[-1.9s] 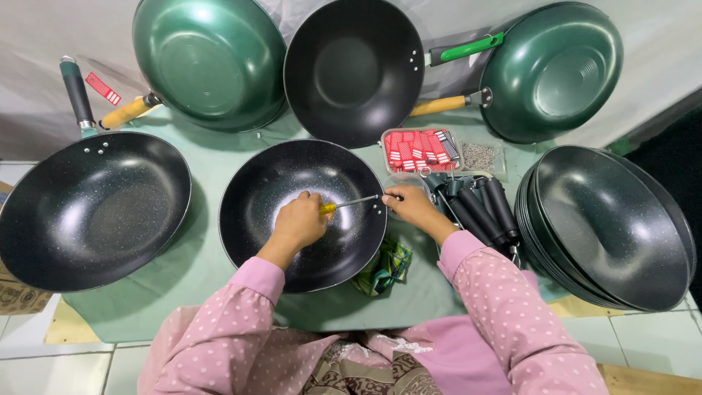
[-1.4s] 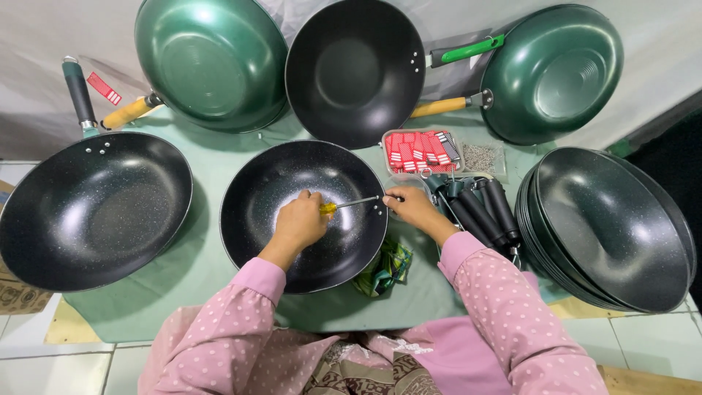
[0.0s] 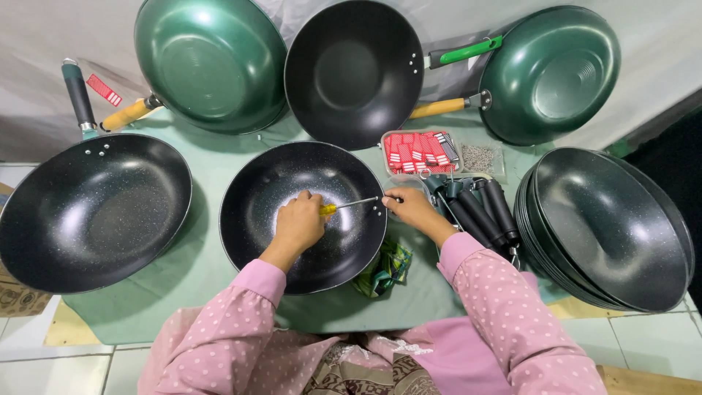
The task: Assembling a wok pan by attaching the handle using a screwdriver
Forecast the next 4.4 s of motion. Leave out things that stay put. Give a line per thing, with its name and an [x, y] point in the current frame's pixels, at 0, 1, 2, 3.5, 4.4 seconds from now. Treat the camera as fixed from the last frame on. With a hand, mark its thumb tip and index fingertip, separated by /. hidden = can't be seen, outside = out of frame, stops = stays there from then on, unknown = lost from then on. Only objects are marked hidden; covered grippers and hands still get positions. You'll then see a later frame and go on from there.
right hand: [383, 200]/[384, 193] [383, 200]/[383, 194] [390, 196]/[387, 188] [378, 226]/[387, 192] [377, 227]/[384, 192]

